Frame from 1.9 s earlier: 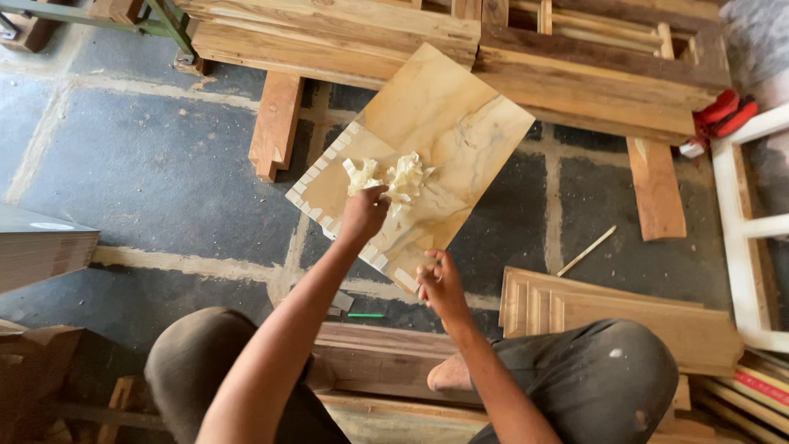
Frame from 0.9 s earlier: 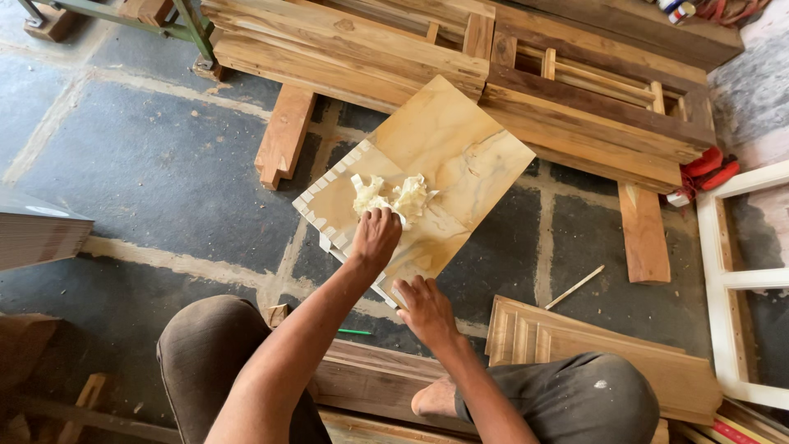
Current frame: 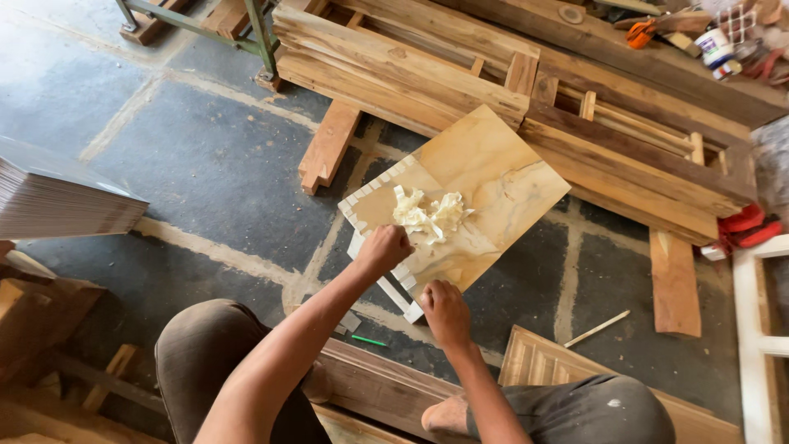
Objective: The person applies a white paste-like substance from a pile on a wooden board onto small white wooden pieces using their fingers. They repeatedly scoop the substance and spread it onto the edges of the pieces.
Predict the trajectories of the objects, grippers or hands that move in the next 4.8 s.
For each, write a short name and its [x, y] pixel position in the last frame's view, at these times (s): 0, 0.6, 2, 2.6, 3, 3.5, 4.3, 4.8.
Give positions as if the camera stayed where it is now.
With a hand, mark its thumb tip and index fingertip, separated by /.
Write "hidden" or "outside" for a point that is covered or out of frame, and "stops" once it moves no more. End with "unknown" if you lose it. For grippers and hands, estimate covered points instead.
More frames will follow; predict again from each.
marble-patterned beige board: [454, 210] [447, 203] [422, 199] stops
crumpled wad of masking tape: [430, 215] [431, 211] [360, 206] stops
left hand: [408, 245]/[400, 246] [409, 218]/[405, 211] [363, 231]/[348, 216] [390, 219]/[378, 203] [403, 203]/[392, 192] [409, 197]/[404, 193] [399, 190]/[394, 187] [411, 204]/[398, 194]
right hand: [424, 293]/[427, 292] [422, 299]/[425, 285] [418, 298]/[422, 295] [413, 308]/[413, 293] [405, 315]/[408, 299] [398, 299]/[401, 301] [411, 309]/[404, 291] [439, 334]/[436, 327]

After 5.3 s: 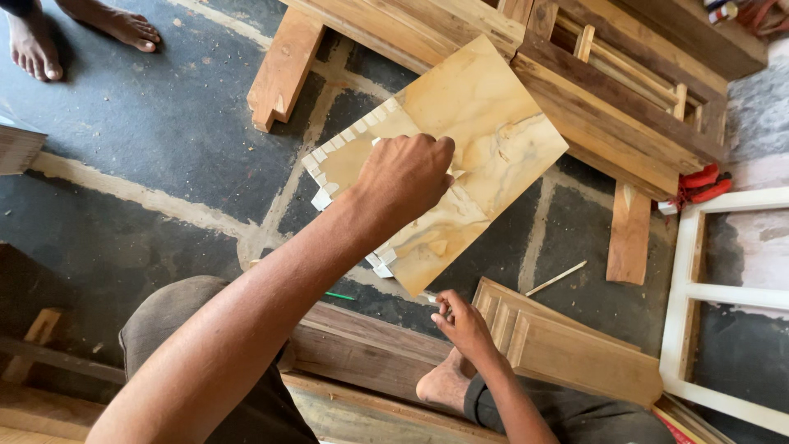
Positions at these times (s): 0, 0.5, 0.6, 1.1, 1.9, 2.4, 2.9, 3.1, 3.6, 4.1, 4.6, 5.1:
short masking tape strip: [430, 297] [384, 320] [394, 348] hidden hidden hidden hidden hidden hidden hidden hidden hidden
left hand: [449, 181]/[431, 164] [438, 167]/[430, 162] [438, 165]/[430, 162] [465, 158]/[456, 158] [448, 162]/[445, 169] [447, 169]/[443, 173] [447, 168]/[441, 175] [445, 169]/[441, 175] [447, 163]/[445, 174] [438, 156]/[432, 166] [432, 158]/[423, 164] [426, 166]/[422, 171]
right hand: [435, 318]/[441, 304] [395, 333]/[397, 334] [395, 353]/[399, 347] [432, 197]/[440, 199] [392, 294]/[406, 263] [394, 272]/[404, 253] [407, 259]/[408, 251] [405, 252]/[407, 251] [318, 360]/[323, 360] [447, 186]/[452, 188] [448, 211]/[467, 190] [392, 258]/[402, 232]

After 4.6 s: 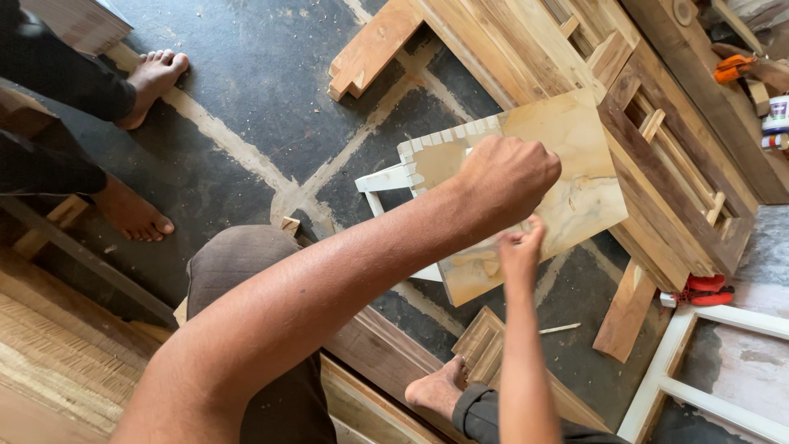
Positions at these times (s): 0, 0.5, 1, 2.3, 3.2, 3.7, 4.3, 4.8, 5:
left hand: [526, 179]/[516, 181] [520, 184]/[515, 187] [522, 178]/[515, 185] [525, 187]/[512, 177] [512, 174]/[505, 180] [516, 175]/[509, 180] [520, 168]/[508, 179] [527, 171]/[516, 174] [527, 161]/[519, 175]
right hand: [498, 230]/[521, 216] [433, 257]/[450, 236] [448, 250]/[451, 243] [517, 204]/[521, 212] [443, 252]/[457, 248] [439, 222]/[445, 216] [387, 281]/[387, 291] [518, 212]/[533, 211] [461, 233]/[474, 226]

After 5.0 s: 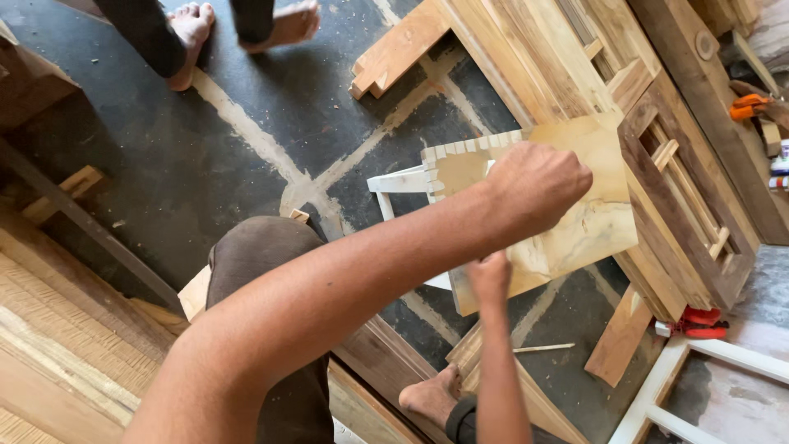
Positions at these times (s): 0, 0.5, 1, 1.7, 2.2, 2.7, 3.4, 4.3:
right hand: [466, 245]/[479, 240] [442, 243]/[458, 228] [455, 237]/[463, 221] [375, 285]/[381, 275] [522, 230]/[530, 236] [440, 238]/[463, 215] [451, 227]/[469, 205] [415, 273]/[407, 287]

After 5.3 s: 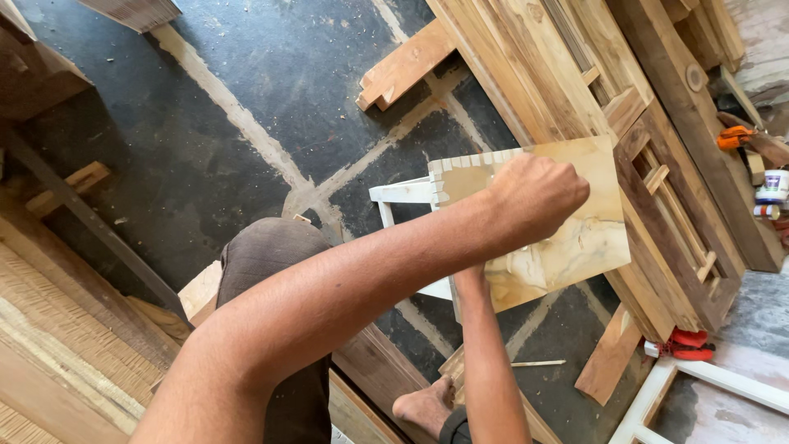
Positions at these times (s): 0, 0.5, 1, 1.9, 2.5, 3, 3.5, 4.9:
marble-patterned beige board: [530, 224] [530, 224] [530, 224] [548, 243] [548, 230] stops
short masking tape strip: hidden hidden hidden hidden [457, 291] [423, 295] hidden hidden
left hand: [549, 196]/[546, 202] [550, 194]/[543, 200] [492, 201]/[491, 206] [454, 264]/[459, 256] [454, 292]/[450, 288] [425, 299]/[419, 302] [522, 240]/[527, 239] [478, 283]/[487, 273]
right hand: [442, 224]/[466, 205] [439, 220]/[460, 205] [451, 240]/[457, 234] [514, 335]/[503, 335] [534, 335]/[519, 339] [533, 338]/[518, 340] [531, 331]/[515, 334] [533, 331]/[516, 331]

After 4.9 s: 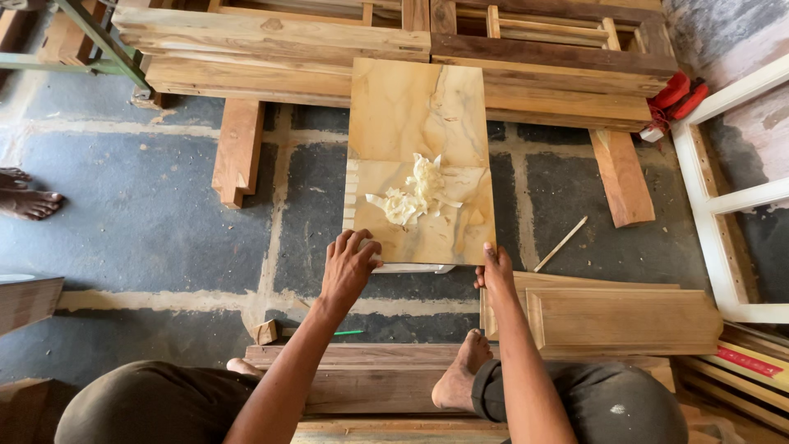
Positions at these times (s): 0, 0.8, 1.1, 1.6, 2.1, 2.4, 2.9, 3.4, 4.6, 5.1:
left hand: [381, 263]/[378, 251] [365, 272]/[370, 262] [367, 257]/[370, 250] [367, 251]/[375, 240] [364, 251]/[370, 246] [371, 247]/[370, 246] [356, 281]/[354, 282] [363, 265]/[367, 271] [366, 274]/[363, 247] [357, 261]/[354, 253]

